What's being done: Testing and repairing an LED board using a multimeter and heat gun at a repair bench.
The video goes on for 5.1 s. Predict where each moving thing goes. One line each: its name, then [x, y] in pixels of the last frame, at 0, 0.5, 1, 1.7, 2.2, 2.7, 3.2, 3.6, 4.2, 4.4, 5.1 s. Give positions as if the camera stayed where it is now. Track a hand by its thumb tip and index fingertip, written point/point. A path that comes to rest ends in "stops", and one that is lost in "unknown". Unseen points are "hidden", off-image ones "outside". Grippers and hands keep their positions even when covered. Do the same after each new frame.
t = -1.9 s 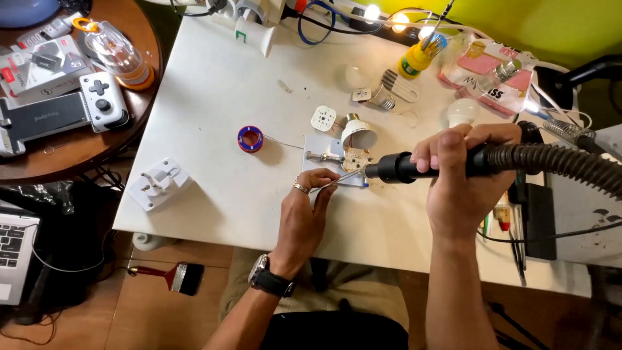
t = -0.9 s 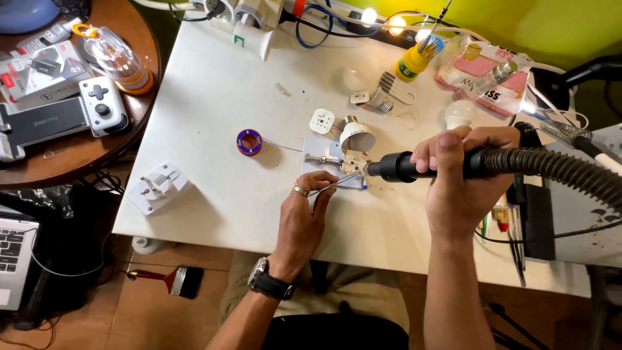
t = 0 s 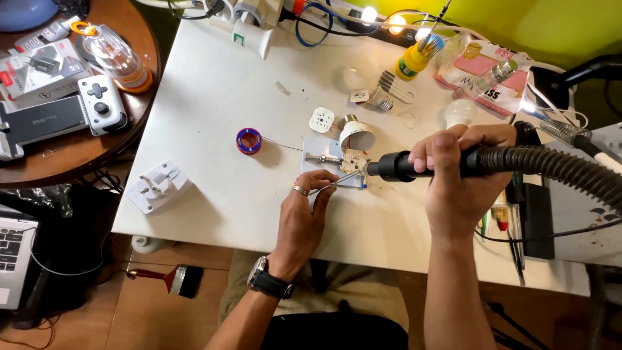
black heat gun with hose: [426, 164] [432, 168] [430, 168] [429, 169] [422, 164] [422, 161] [415, 157] [416, 158] [459, 165] [442, 166] [423, 162]
metal tweezers: [332, 184] [333, 184] [333, 184] [307, 181] [310, 180] [314, 182] [315, 181] [316, 182] [336, 185] stops
left hand: [329, 187]/[325, 189] [330, 187]/[326, 188] [330, 187]/[326, 190] [309, 185]/[303, 184] [308, 184]/[304, 185] [312, 185]/[309, 184] [312, 186]/[309, 186] [313, 186]/[310, 186] [331, 192]/[330, 191] [333, 192]/[332, 191] [329, 191]/[327, 191]
right hand: [444, 132]/[467, 146] [457, 139]/[478, 149] [454, 137]/[475, 147] [454, 136]/[478, 148] [442, 130]/[463, 142] [440, 123]/[463, 138] [430, 119]/[453, 131] [431, 117]/[454, 132] [497, 129]/[521, 142] [465, 134]/[489, 145] [440, 126]/[463, 138]

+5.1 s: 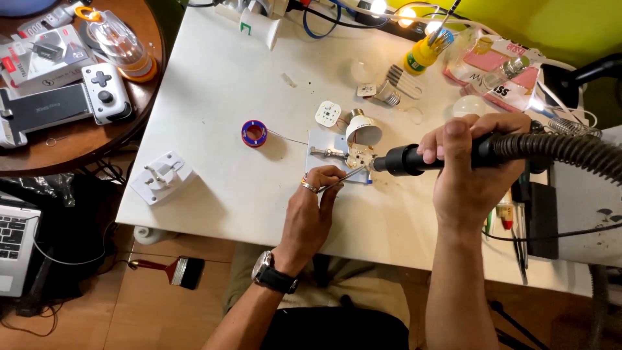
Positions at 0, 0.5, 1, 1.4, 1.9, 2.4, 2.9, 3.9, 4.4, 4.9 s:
black heat gun with hose: [434, 157] [435, 157] [435, 158] [440, 159] [490, 175] [529, 197] [594, 220] outside outside outside
metal tweezers: [341, 180] [340, 179] [340, 179] [341, 181] [341, 182] [343, 182] [348, 188] [405, 206] [373, 213] [425, 184]
left hand: [334, 185]/[333, 185] [334, 185]/[333, 184] [334, 184]/[332, 185] [334, 185]/[333, 184] [337, 186]/[333, 186] [339, 186]/[335, 187] [344, 191]/[343, 191] [410, 212]/[408, 204] [373, 222]/[369, 216] [431, 178]/[426, 172]
right hand: [454, 121]/[476, 134] [455, 120]/[479, 132] [458, 122]/[479, 133] [462, 122]/[485, 135] [541, 142]/[560, 160] [612, 175]/[613, 196] outside outside outside outside

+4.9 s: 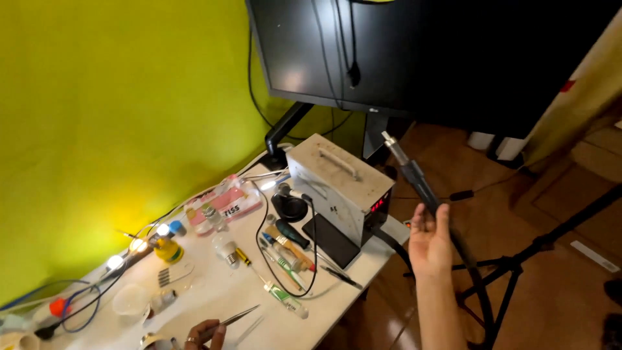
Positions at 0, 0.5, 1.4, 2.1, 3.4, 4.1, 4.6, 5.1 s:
black heat gun with hose: [420, 185] [403, 177] [396, 180] [395, 179] [395, 179] hidden hidden hidden
metal tweezers: [231, 320] [256, 282] [290, 252] [300, 269] stops
board holder clamping an opened bulb: [158, 343] [158, 343] [158, 343] [158, 343] [158, 343] outside outside outside
left hand: [223, 319]/[220, 316] [251, 275]/[237, 274] [297, 246]/[293, 242] [295, 241]/[292, 243] [302, 281]/[287, 302] outside outside outside
right hand: [446, 206]/[437, 203] [426, 188]/[419, 188] [418, 208]/[406, 211] [399, 231]/[393, 225] [351, 263]/[349, 262] outside outside/[164, 345] [157, 349]/[156, 346]

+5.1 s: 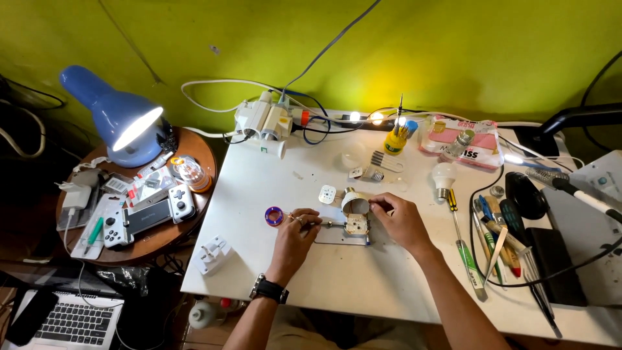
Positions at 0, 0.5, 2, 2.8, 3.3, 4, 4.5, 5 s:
board holder clamping an opened bulb: [343, 226] [348, 226] [348, 226] [348, 226] [348, 226] [350, 225] [347, 226] [357, 216]
white rounded-square LED board: [328, 194] [326, 194] [362, 265] [396, 266] [440, 249] [412, 223] stops
left hand: [318, 228]/[320, 221] [318, 213]/[320, 195] [372, 286]/[355, 241] [338, 266]/[336, 256] [341, 259]/[340, 259] [335, 226]/[337, 218] [326, 225]/[325, 220] [327, 216]/[330, 212]
right hand: [374, 204]/[370, 201] [380, 210]/[378, 203] [371, 282]/[367, 258] [401, 281]/[409, 258] [440, 265]/[455, 247] [404, 236]/[415, 218] [373, 241]/[384, 204] [384, 240]/[391, 210]

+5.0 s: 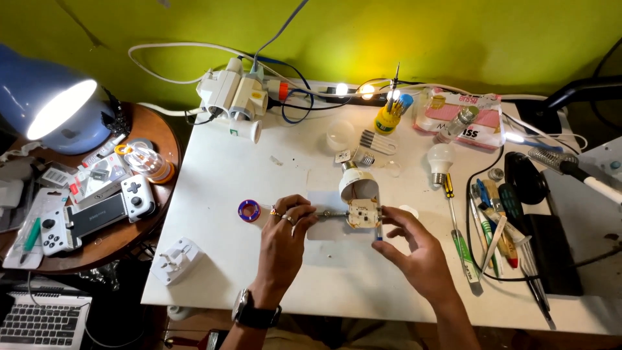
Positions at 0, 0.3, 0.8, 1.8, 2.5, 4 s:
board holder clamping an opened bulb: [345, 214] [367, 228] [381, 243] [350, 237] [355, 225] [368, 238]
white rounded-square LED board: [408, 211] [408, 211] [408, 211] [408, 211] [448, 240] [485, 268]
left hand: [311, 216]/[314, 211] [324, 221]/[330, 216] [336, 238]/[338, 228] [310, 228]/[309, 224] [315, 221]/[316, 218] [329, 233]/[327, 230]
right hand: [377, 243]/[385, 206] [400, 271]/[418, 209] [420, 298]/[443, 224] [424, 242]/[444, 204] [443, 263]/[499, 214] [449, 288]/[498, 242]

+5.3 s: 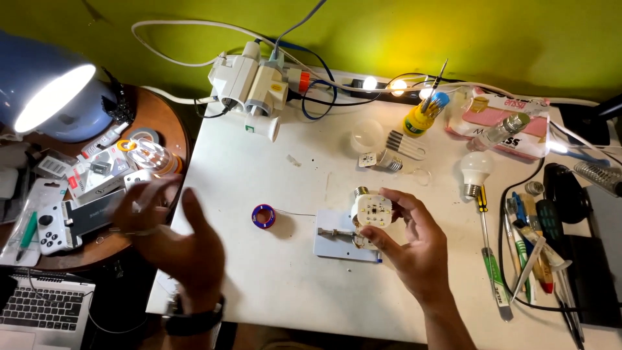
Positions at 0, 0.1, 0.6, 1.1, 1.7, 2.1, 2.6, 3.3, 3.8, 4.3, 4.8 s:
white rounded-square LED board: [374, 211] [367, 211] [314, 203] [167, 180] [161, 170] [202, 176] [301, 206] [396, 242] [402, 252] [416, 266] [418, 265]
blue desk lamp: [37, 83] [37, 83] [13, 66] outside outside outside outside outside hidden hidden hidden
left hand: [187, 190]/[173, 184] [92, 169]/[61, 162] [17, 94]/outside outside outside outside [89, 183]/[101, 182] [377, 252]/[378, 237] [380, 263]/[381, 249] [387, 271]/[392, 262] [388, 272]/[394, 261]
right hand: [365, 232]/[383, 194] [358, 230]/[374, 193] [305, 224]/[321, 183] [151, 202]/[176, 160] [150, 192]/[167, 152] [194, 195]/[209, 157] [294, 225]/[309, 192] [393, 268]/[412, 228] [407, 286]/[419, 233] [456, 276]/[440, 258] [458, 275]/[444, 261]

